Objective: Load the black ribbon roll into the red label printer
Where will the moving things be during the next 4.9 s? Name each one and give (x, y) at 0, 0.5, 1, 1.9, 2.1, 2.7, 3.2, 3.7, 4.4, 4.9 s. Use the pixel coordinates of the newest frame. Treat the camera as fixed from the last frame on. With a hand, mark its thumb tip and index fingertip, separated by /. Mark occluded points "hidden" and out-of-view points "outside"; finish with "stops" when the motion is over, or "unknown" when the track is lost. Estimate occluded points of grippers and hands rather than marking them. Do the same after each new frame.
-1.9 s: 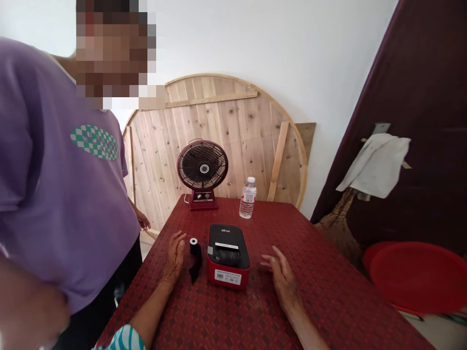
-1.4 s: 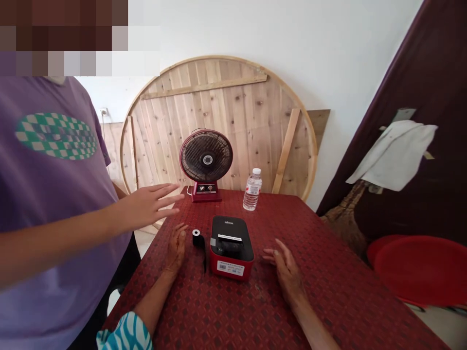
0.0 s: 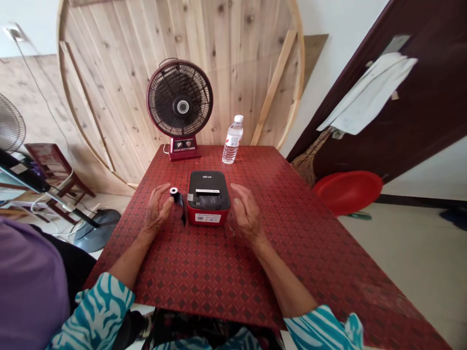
black ribbon roll with white core: hidden hidden hidden hidden (206, 192) (206, 192) (206, 192) (205, 189) (207, 188) (207, 176)
left hand: (172, 199)/(171, 186) (185, 209)/(188, 195) (180, 197)/(182, 189) (192, 197)/(191, 189) (193, 198)/(191, 190) (166, 192)/(163, 188) (174, 186)/(173, 181) (207, 191)/(211, 192) (207, 191)/(213, 187) (205, 178)/(209, 167)
right hand: (237, 198)/(232, 185) (215, 215)/(206, 205) (215, 216)/(208, 203) (240, 199)/(232, 190) (242, 198)/(235, 190) (241, 196)/(235, 190) (238, 196)/(232, 191) stops

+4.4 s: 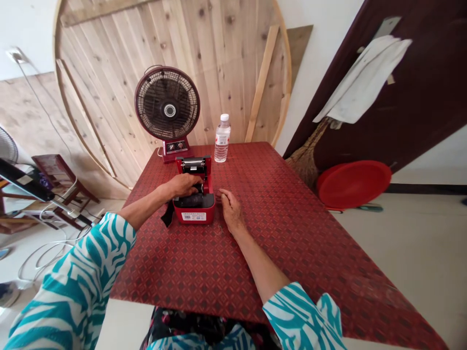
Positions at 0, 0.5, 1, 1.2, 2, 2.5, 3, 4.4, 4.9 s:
black ribbon roll with white core: (162, 195) (162, 195) (162, 195) (162, 195) (162, 196) (175, 179) (198, 189) (194, 192) (192, 192)
black ribbon roll with white core: (196, 189) (191, 177) (170, 180) stops
left hand: (195, 191)/(202, 187) (189, 179)/(193, 168) (171, 180)/(166, 176) (171, 182)/(167, 177) (168, 202)/(167, 192) (174, 188)/(175, 176) (191, 191)/(200, 188) (189, 200)/(191, 195) (187, 211)/(190, 205)
right hand: (223, 196)/(217, 190) (223, 196)/(218, 191) (222, 195)/(218, 191) (222, 195)/(217, 191) (222, 196)/(217, 192) (221, 196)/(216, 192) (221, 196)/(215, 191) (220, 196)/(214, 193) (222, 187)/(219, 181)

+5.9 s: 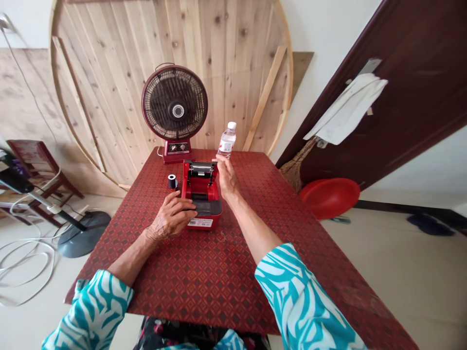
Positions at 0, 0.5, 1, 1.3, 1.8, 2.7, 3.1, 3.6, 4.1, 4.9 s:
red label printer's hinged black lid: (201, 171) (199, 182) (200, 186) (200, 187) (200, 171) stops
left hand: (190, 217)/(197, 215) (190, 217)/(196, 214) (185, 208)/(188, 198) (179, 203)/(182, 193) (180, 198)/(179, 188) (185, 200)/(181, 187) (184, 201)/(178, 187) (185, 188)/(186, 183) (200, 196)/(202, 198) (204, 193)/(208, 188)
right hand: (219, 159)/(215, 156) (223, 184)/(215, 177) (222, 201)/(212, 190) (221, 201)/(210, 191) (232, 203)/(228, 195) (229, 202)/(223, 197) (229, 202)/(223, 197) (228, 201)/(222, 195) (226, 202)/(219, 195) (224, 202)/(218, 195)

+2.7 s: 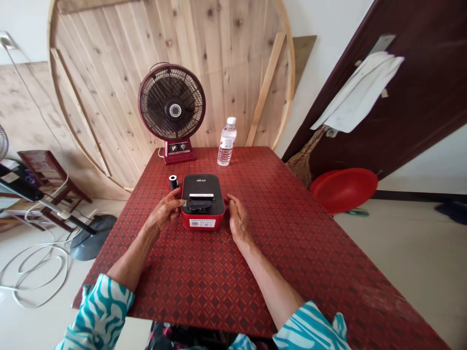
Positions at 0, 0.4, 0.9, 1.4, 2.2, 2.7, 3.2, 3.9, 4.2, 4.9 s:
black ribbon roll with white core: (200, 197) (200, 197) (200, 197) (200, 196) (202, 192) (162, 182) (162, 193) (167, 195) stops
black ribbon roll with white core: (174, 182) (174, 182) (174, 182) (174, 182) (174, 182) (174, 182) (174, 182) (174, 182) (171, 176) (152, 183)
left hand: (185, 201)/(182, 188) (184, 203)/(179, 189) (185, 189)/(185, 185) (202, 196)/(204, 199) (205, 193)/(209, 187) (166, 184)/(164, 176) (167, 194)/(163, 189) (172, 184)/(175, 178) (175, 179)/(173, 175) (155, 181)/(158, 171)
right hand: (232, 201)/(225, 196) (232, 201)/(226, 196) (231, 200)/(224, 195) (229, 202)/(221, 195) (227, 202)/(221, 195) (235, 197)/(233, 191) (267, 193)/(271, 187) (248, 202)/(245, 195) (247, 202)/(244, 195) (169, 333)/(140, 330)

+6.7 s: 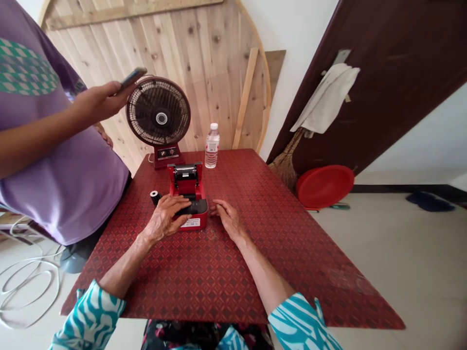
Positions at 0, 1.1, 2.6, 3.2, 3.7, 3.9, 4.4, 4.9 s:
red label printer's hinged black lid: (185, 175) (187, 187) stops
left hand: (190, 215)/(192, 205) (186, 221)/(188, 212) (170, 202)/(168, 202) stops
right hand: (217, 205)/(212, 202) (208, 194)/(198, 188) (220, 198)/(215, 194) (218, 200)/(214, 194) (192, 219)/(187, 205) (193, 217)/(185, 212) (194, 223)/(184, 215) (193, 222)/(183, 217)

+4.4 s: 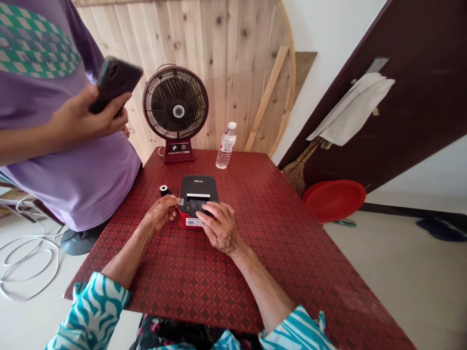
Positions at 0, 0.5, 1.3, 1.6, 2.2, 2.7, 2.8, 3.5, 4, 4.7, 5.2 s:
black ribbon roll with white core: hidden hidden hidden (199, 190) (199, 190) (201, 190) (199, 191) (196, 182) (168, 166) (174, 179) (174, 179)
left hand: (182, 200)/(176, 201) (182, 199)/(176, 200) (182, 200)/(177, 201) (182, 201)/(175, 200) (186, 187)/(187, 185) (195, 196)/(198, 190) (196, 195)/(198, 189) (192, 186)/(198, 176) (169, 170)/(168, 162) (156, 185)/(158, 177) (165, 191)/(165, 187)
right hand: (204, 223)/(195, 214) (204, 221)/(193, 215) (205, 224)/(199, 212) (234, 206)/(230, 193) (226, 203)/(221, 197) (223, 204)/(217, 198) (223, 204)/(217, 198) stops

